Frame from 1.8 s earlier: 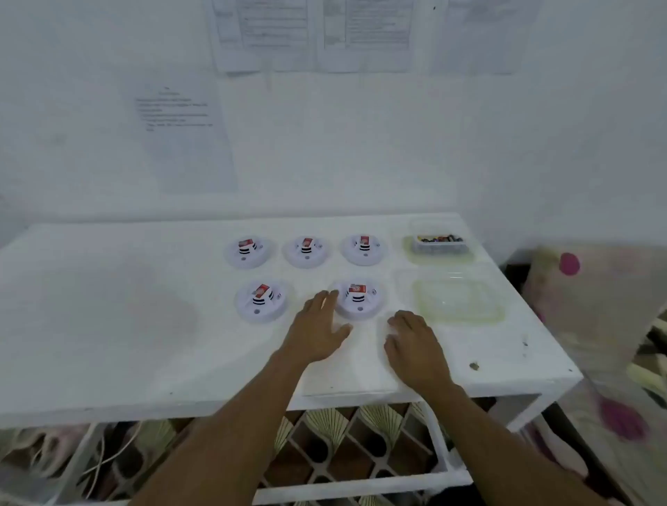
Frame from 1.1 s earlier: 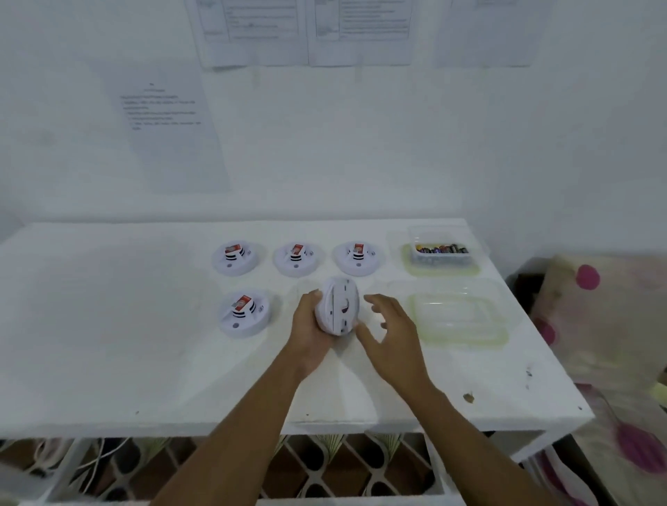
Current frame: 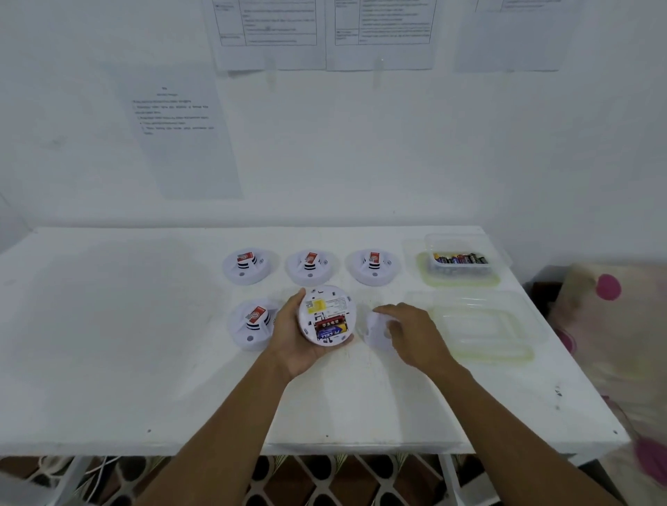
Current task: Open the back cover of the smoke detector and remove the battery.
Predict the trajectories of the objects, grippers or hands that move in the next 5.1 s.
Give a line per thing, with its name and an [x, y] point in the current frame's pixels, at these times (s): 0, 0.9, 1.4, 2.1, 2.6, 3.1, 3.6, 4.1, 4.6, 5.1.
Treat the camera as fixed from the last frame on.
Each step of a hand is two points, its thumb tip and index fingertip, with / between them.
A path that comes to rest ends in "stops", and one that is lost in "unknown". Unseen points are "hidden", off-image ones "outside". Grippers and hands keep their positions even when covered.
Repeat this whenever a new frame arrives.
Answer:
round white smoke detector: [327, 315] [338, 305] [343, 301] [362, 297] [375, 300] [378, 293] [369, 283] [363, 282] [372, 284] [373, 292]
white plastic back cover: [379, 327] hidden hidden [392, 334] stops
red AA battery: [330, 321] [341, 311] [351, 309] [455, 294] [451, 323] hidden hidden hidden hidden [447, 323]
blue and yellow AA battery: [332, 331] [337, 322] [349, 318] [366, 312] [377, 315] [382, 307] [374, 297] [369, 298] [379, 299] [467, 323]
left hand: [308, 294]/[338, 296] [320, 287]/[351, 287] [328, 285]/[360, 289] [339, 276]/[369, 275] [354, 278]/[381, 278] [355, 273]/[383, 271] [344, 266]/[373, 260] [337, 267]/[368, 261] [344, 269]/[375, 264] [346, 271]/[375, 270]
right hand: [395, 322]/[378, 308] [346, 318]/[348, 304] [338, 320]/[353, 304] [453, 284]/[451, 280] [454, 317]/[458, 313] [417, 299]/[410, 299] [402, 299]/[389, 293] [392, 299]/[382, 293] [392, 292]/[395, 293] [467, 310]/[468, 311]

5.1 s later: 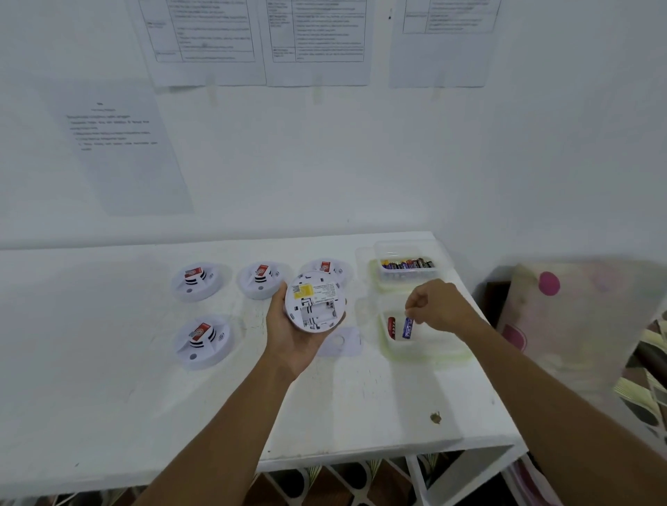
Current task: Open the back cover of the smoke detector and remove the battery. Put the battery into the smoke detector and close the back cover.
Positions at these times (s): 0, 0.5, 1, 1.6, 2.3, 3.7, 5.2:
round white smoke detector: [316, 302] [305, 309] [296, 324] [296, 333] [282, 333] stops
round white smoke detector: [202, 341] [202, 341] [202, 341] [202, 341] [201, 339] [142, 335] [147, 322]
left hand: [288, 282]/[318, 279] [281, 287]/[310, 287] [268, 311]/[283, 316] [266, 332]/[272, 324] [215, 354]/[206, 318] [117, 313]/[152, 310] [134, 303]/[165, 301]
right hand: [409, 314]/[409, 314] [383, 299]/[381, 301] [319, 321]/[321, 320] [322, 330]/[320, 325] [231, 358]/[219, 361] [225, 329]/[214, 322] [132, 341]/[142, 327]

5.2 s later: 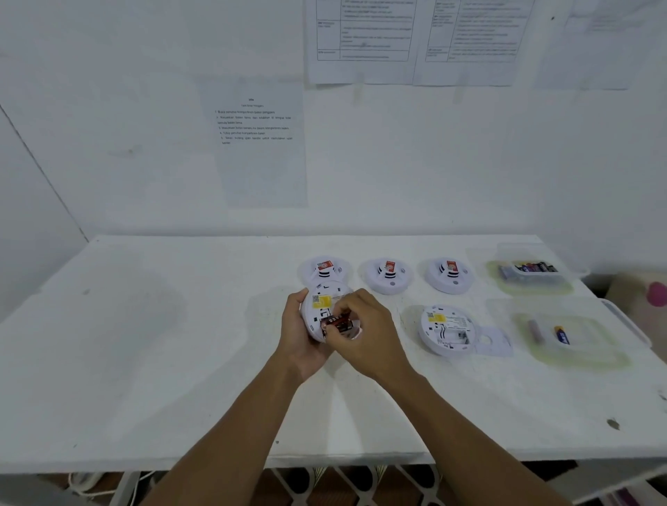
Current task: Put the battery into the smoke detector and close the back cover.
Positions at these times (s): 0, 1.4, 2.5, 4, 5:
round white smoke detector: [327, 311] [505, 318] [501, 304] [486, 319] [329, 329]
white plastic back cover: hidden [388, 336] [388, 336] [388, 336] [370, 338]
red AA battery: [335, 320] [572, 332] hidden hidden [555, 331]
black AA battery: hidden [510, 335] [510, 321] hidden hidden
left hand: [313, 292]/[344, 292] [489, 297]/[503, 296] [478, 287]/[505, 282] [462, 290]/[496, 294] [304, 319]/[306, 326]
right hand: [328, 329]/[333, 316] [576, 333]/[573, 325] [543, 322]/[534, 318] [529, 307]/[528, 307] [368, 354]/[361, 345]

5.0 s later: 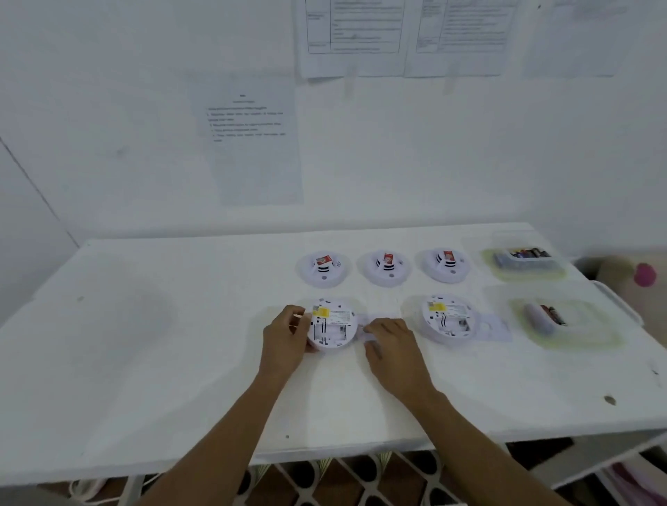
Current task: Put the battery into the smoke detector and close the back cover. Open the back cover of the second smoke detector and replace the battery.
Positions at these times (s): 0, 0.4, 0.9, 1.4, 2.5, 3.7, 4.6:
round white smoke detector: [324, 268] [324, 268] [324, 268] [327, 267] [320, 244] [286, 255] [299, 246]
white plastic back cover: hidden hidden hidden hidden [324, 239] [340, 272] hidden
black AA battery: hidden hidden hidden hidden hidden [297, 241] [294, 223]
left hand: [306, 315]/[309, 321] [303, 318]/[306, 325] [298, 312]/[303, 319] [336, 265]/[319, 246] [303, 225]/[332, 226] [265, 236]/[294, 238] [279, 227]/[308, 226]
right hand: [371, 345]/[364, 337] [370, 346]/[368, 333] [369, 343]/[367, 332] [368, 296]/[357, 292] [314, 242]/[332, 218] [351, 254]/[339, 260] [298, 246]/[300, 237]

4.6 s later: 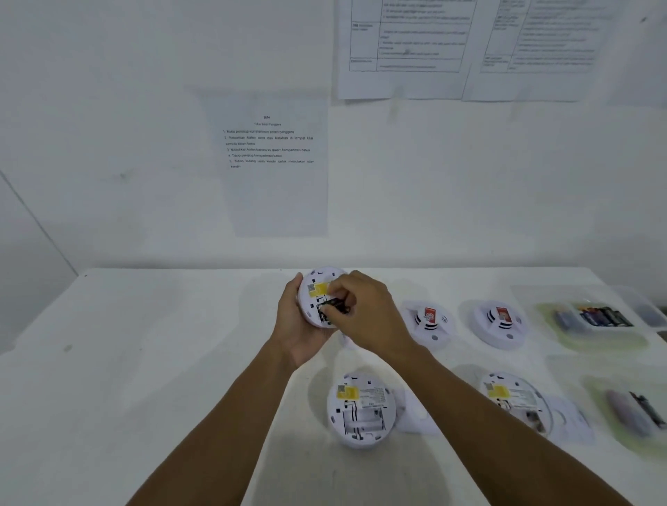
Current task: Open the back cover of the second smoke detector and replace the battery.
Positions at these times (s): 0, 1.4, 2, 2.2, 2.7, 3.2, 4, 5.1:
round white smoke detector: [325, 297] [655, 373] outside outside [656, 375] [647, 375] [648, 376] [451, 344]
black AA battery: [332, 305] outside [654, 407] [656, 409] [662, 414] stops
black AA battery: hidden [616, 382] [631, 389] [634, 391] [615, 382] [653, 392] outside outside
left hand: [304, 278]/[339, 278] [608, 334]/[620, 333] [632, 347]/[635, 342] [634, 348]/[637, 341] [596, 344]/[617, 335] [587, 345]/[615, 340] [601, 342]/[606, 335] [411, 321]/[413, 320]
right hand: [327, 307]/[329, 295] outside outside outside outside outside outside [466, 330]/[463, 328]

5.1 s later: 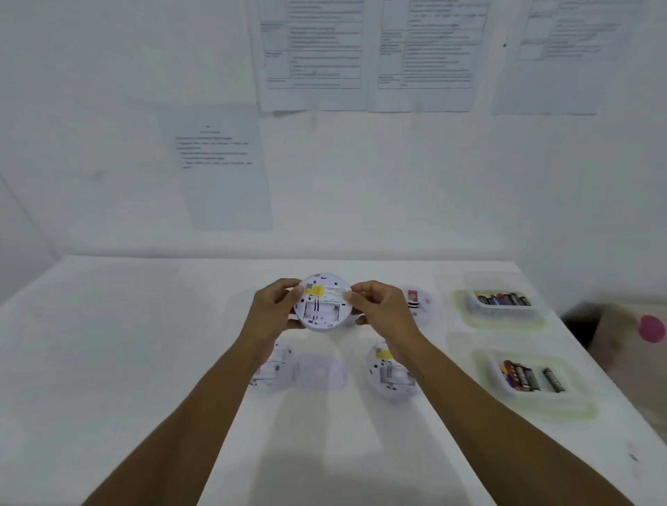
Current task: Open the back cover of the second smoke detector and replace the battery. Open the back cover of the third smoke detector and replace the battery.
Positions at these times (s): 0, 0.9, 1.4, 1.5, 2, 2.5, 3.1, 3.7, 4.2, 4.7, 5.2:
round white smoke detector: [323, 302] [252, 294] stops
round white smoke detector: [347, 302] [347, 302] [347, 302] [348, 303] [352, 303] [343, 280] [328, 277] [306, 276] [308, 273] [317, 269] [321, 272]
white plastic back cover: hidden hidden hidden hidden hidden [346, 279] [340, 269] [358, 306] [356, 307] hidden hidden
blue and yellow AA battery: hidden hidden hidden hidden hidden hidden [328, 283] [308, 281] [310, 278] [325, 274] [326, 277]
left hand: [302, 287]/[308, 288] [237, 292]/[242, 290] [236, 288]/[241, 291] [244, 284]/[241, 280] [359, 321]/[355, 290] [330, 267]/[355, 267] [310, 259]/[337, 263] [286, 257]/[314, 263] [287, 254]/[317, 260] [302, 253]/[331, 255] [306, 257]/[334, 261]
right hand: [346, 295]/[348, 295] [300, 314]/[302, 324] [306, 300]/[304, 296] [322, 290]/[318, 284] [389, 294]/[379, 292] [343, 287]/[353, 272] [338, 277]/[338, 264] [363, 290]/[357, 285] [349, 304]/[350, 293] [314, 279]/[315, 269] [314, 284]/[320, 272]

